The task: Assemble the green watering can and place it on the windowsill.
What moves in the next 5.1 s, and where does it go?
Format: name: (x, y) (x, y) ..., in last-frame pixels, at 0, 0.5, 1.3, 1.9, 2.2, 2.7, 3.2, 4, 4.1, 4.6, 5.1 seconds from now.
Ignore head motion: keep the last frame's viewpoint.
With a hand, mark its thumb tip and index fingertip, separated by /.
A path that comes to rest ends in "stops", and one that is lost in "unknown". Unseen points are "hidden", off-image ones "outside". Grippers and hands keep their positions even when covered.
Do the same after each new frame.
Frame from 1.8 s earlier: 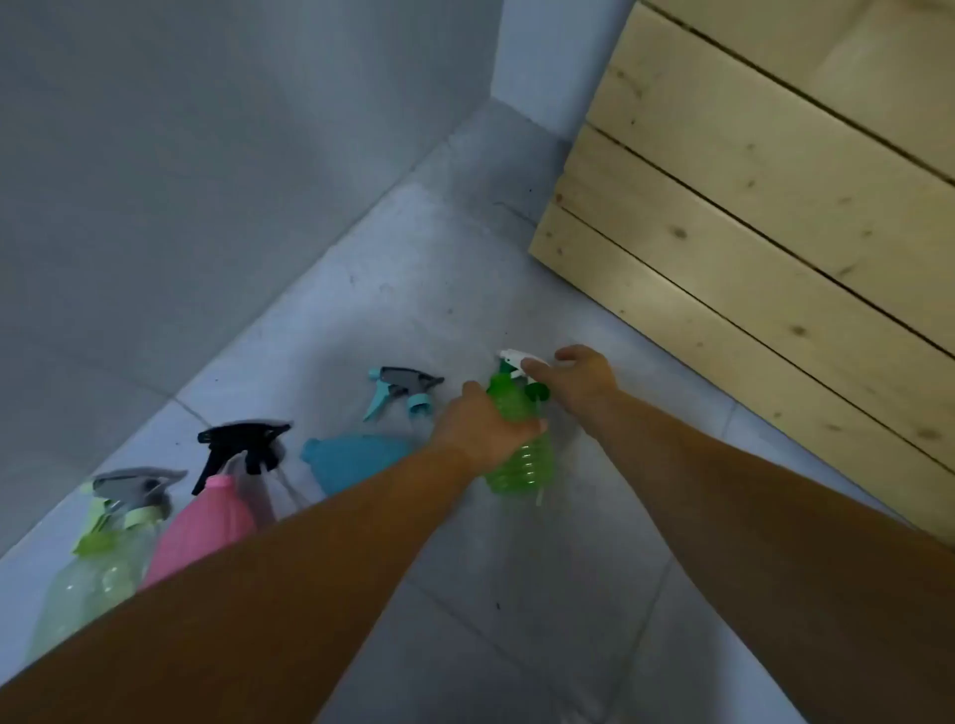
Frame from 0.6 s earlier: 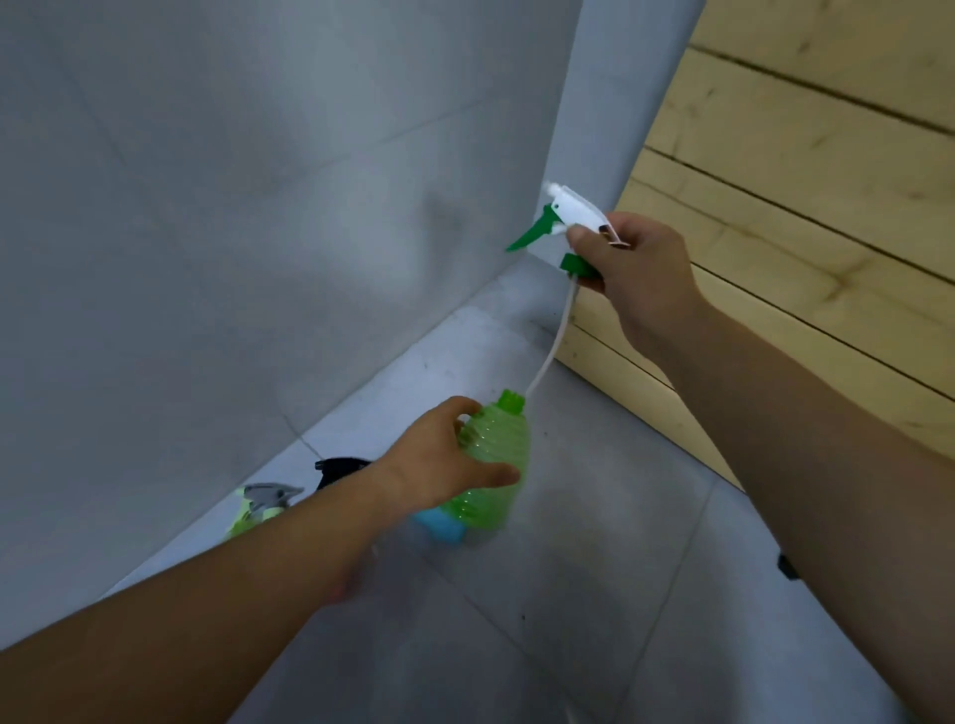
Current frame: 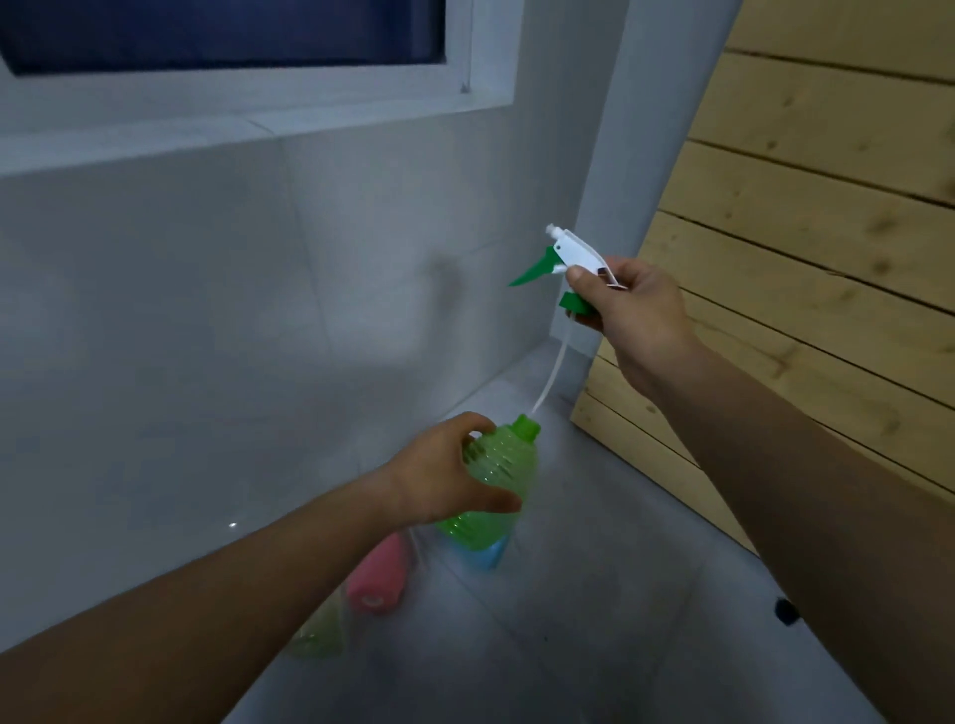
green ribbed bottle: (494, 475) (487, 441) (487, 450) (483, 445) (487, 440) (484, 405) (456, 210) (370, 62) (367, 59) (359, 66) (359, 66)
white and green spray head: (579, 258) (553, 319) (544, 329) (545, 328) (546, 324) (522, 284) (450, 28) outside outside outside outside
left hand: (517, 505)/(500, 437) (510, 455)/(508, 404) (509, 449)/(521, 407) (512, 451)/(516, 400) (513, 452)/(511, 397) (522, 417)/(494, 368) (460, 200)/(430, 174) (365, 45)/(343, 39) (365, 44)/(339, 40) (357, 45)/(312, 27) (442, 436)/(420, 441)
right hand: (571, 272)/(575, 272) (525, 352)/(522, 332) (517, 354)/(522, 343) (520, 359)/(516, 358) (522, 361)/(515, 352) (528, 318)/(520, 338) (464, 190)/(462, 174) (370, 37)/(376, 33) (368, 38)/(374, 34) (398, 67)/(414, 69) (486, 417)/(492, 424)

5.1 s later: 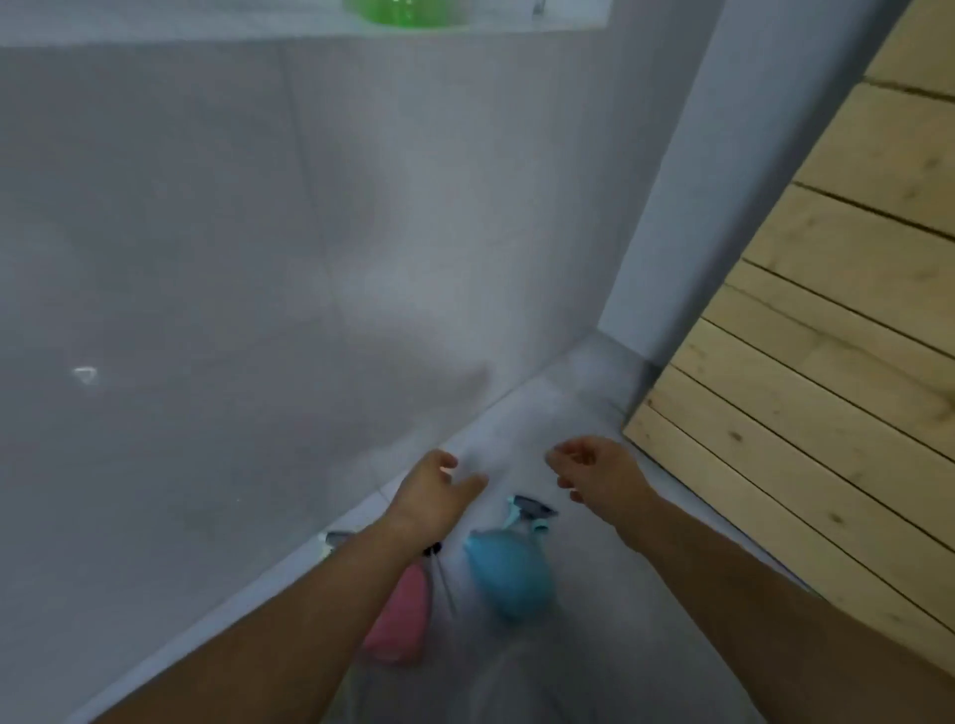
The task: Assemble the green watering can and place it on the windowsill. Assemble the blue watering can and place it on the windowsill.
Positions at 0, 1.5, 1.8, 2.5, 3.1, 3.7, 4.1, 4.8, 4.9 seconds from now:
blue bottle: (510, 572) (548, 579) (569, 561) (625, 692) (617, 700) (594, 669) (630, 684) (630, 648) (621, 645)
grey and blue spray head: (530, 511) (607, 349) (615, 350) (716, 431) (694, 454) (662, 436) (655, 467) (677, 448) (676, 447)
left hand: (487, 473)/(457, 473) (577, 600)/(548, 533) (615, 590)/(572, 507) outside/(680, 594) outside/(673, 604) outside/(617, 576) outside/(640, 593) (737, 717)/(649, 593) outside/(631, 570)
right hand: (545, 453)/(551, 460) (596, 378)/(594, 385) (603, 385)/(599, 392) (711, 501)/(667, 489) (671, 528)/(651, 502) (674, 501)/(630, 460) (662, 509)/(632, 498) (675, 485)/(649, 498) (672, 489)/(643, 493)

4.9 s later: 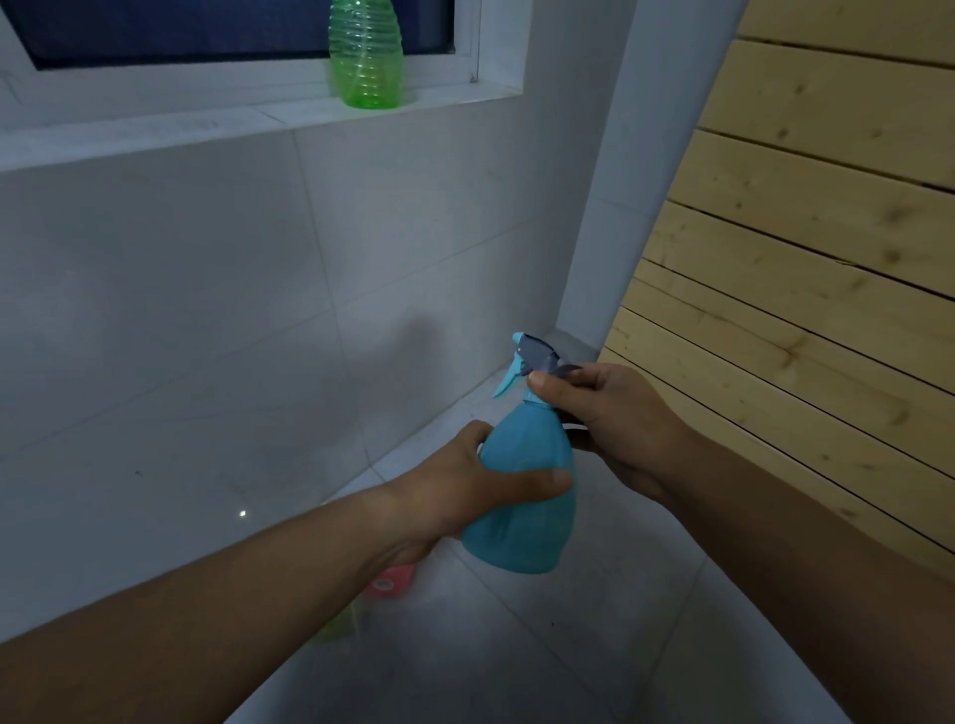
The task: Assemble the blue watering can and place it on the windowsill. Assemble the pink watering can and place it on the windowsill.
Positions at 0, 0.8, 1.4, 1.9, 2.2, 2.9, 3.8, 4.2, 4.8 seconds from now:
blue bottle: (524, 488) (526, 488) (531, 482) (522, 479) (534, 462) (432, 251) (288, 53) stops
grey and blue spray head: (537, 355) (543, 357) (535, 344) (524, 340) (540, 325) (390, 76) outside outside outside
left hand: (566, 482)/(531, 447) (544, 477)/(533, 451) (553, 460)/(539, 441) (557, 469)/(517, 428) (538, 449)/(531, 422) (409, 228)/(408, 207) (275, 25)/outside (268, 26)/(189, 2) (392, 431)/(368, 428)
right hand: (533, 376)/(524, 386) (536, 370)/(528, 390) (545, 362)/(525, 369) (539, 364)/(519, 360) (556, 344)/(533, 342) (446, 218)/(442, 182) (303, 42)/(311, 0) (315, 50)/(332, 14) (433, 394)/(439, 394)

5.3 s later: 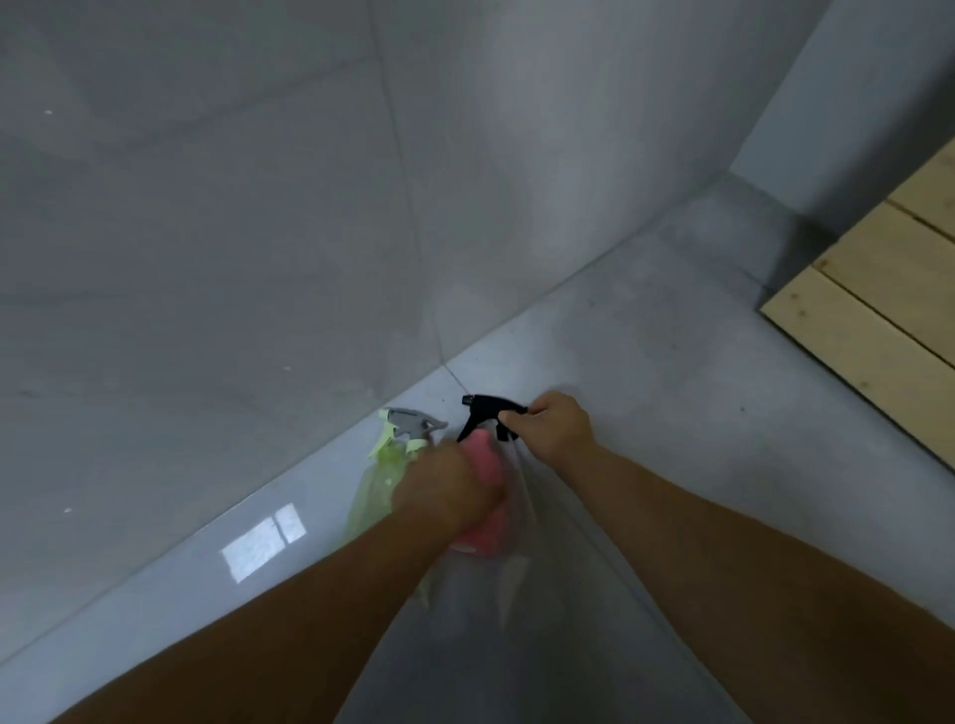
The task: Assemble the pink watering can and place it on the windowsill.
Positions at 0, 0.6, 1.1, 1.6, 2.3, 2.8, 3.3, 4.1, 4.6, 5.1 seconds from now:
pink bottle: (482, 493) (510, 494) (608, 454) outside (873, 473) (854, 448) (864, 483) (845, 492) (818, 465) (786, 474)
black spray head: (492, 412) (544, 341) hidden hidden hidden hidden hidden hidden hidden hidden
left hand: (501, 467)/(459, 453) (534, 505)/(492, 447) (701, 571)/(633, 389) unknown
right hand: (504, 414)/(529, 433) (550, 360)/(552, 371) outside unknown

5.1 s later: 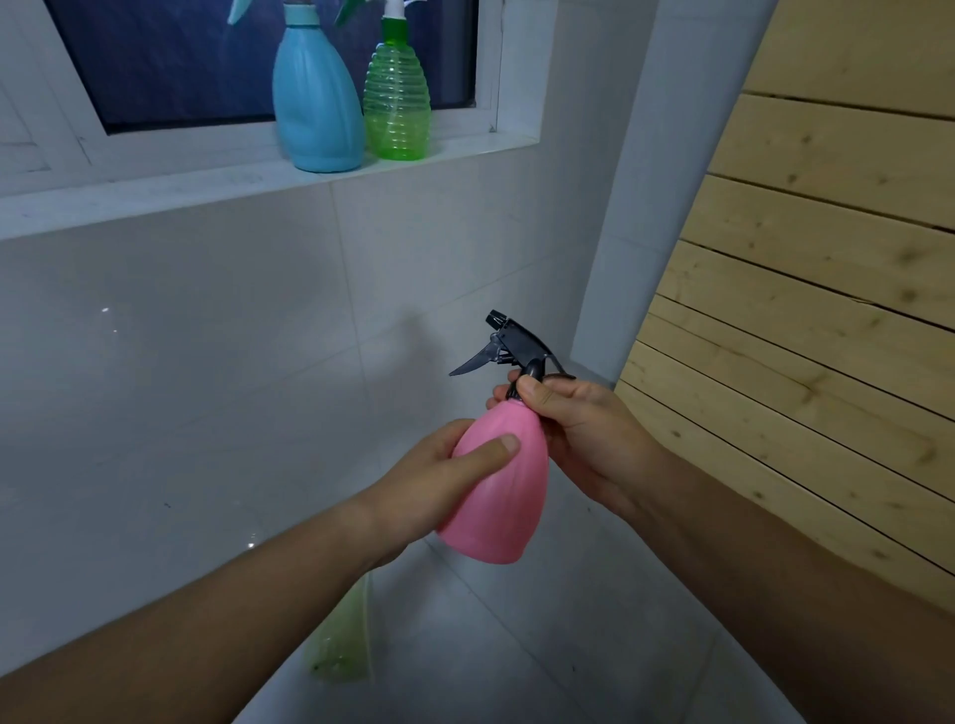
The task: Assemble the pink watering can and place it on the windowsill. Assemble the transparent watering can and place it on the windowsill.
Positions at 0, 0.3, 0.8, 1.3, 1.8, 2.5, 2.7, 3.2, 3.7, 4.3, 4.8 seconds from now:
pink bottle: (497, 482) (495, 467) (447, 410) (326, 216) (213, 76) (203, 109) stops
black spray head: (516, 343) (519, 330) (444, 275) (305, 58) outside outside outside stops
transparent yellowish bottle: (340, 634) (340, 634) (340, 634) (340, 634) (340, 634) (340, 634) (340, 634) (340, 634) (330, 603) (347, 611) (396, 540)
grey and pale green spray head: (366, 544) (366, 544) (366, 544) (366, 544) (366, 544) (366, 544) (366, 544) (366, 544) (362, 544) (374, 540) (484, 349)
left hand: (518, 439)/(512, 430) (517, 425)/(503, 410) (430, 366)/(443, 358) (280, 171)/(284, 179) (171, 66)/(174, 40) (166, 112)/(134, 92) (143, 93)/(85, 66) (290, 483)/(277, 485) (345, 595)/(310, 589) (362, 612)/(339, 598) (410, 557)/(399, 516)
right hand: (513, 383)/(500, 394) (527, 363)/(501, 376) (484, 362)/(461, 355) (324, 189)/(338, 175) (207, 43)/(227, 36) (190, 110)/(235, 88) (208, 114)/(261, 96) (348, 442)/(363, 441) (357, 538)/(371, 559) (364, 539)/(376, 531) (468, 373)/(466, 366)

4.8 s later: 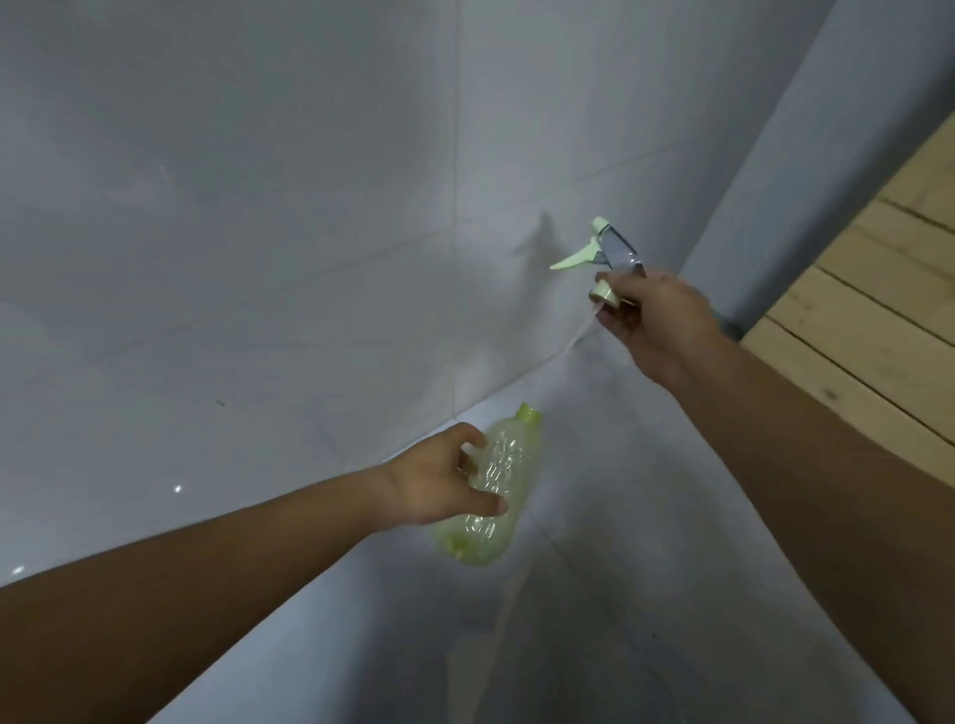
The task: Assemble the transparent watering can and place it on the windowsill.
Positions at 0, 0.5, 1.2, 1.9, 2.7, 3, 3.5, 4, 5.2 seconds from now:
transparent yellowish bottle: (494, 487) (559, 520) (749, 595) (811, 600) (814, 603) (786, 604) (807, 630) (784, 591) (794, 475)
grey and pale green spray head: (615, 251) (825, 108) (809, 211) (773, 236) (740, 249) (715, 272) (715, 279) (717, 260) (745, 194)
left hand: (507, 507)/(491, 451) (559, 512)/(532, 425) (680, 554)/(639, 426) (737, 543)/(689, 434) (736, 524)/(708, 447) (737, 549)/(687, 445) (752, 569)/(696, 449) (740, 539)/(687, 421) (742, 480)/(645, 385)
right hand: (605, 280)/(600, 271) (825, 152)/(817, 138) (837, 268)/(841, 260) (816, 297)/(798, 263) (772, 330)/(748, 285) (751, 351)/(723, 302) (725, 351)/(707, 313) (735, 327)/(708, 294) (753, 271)/(749, 254)

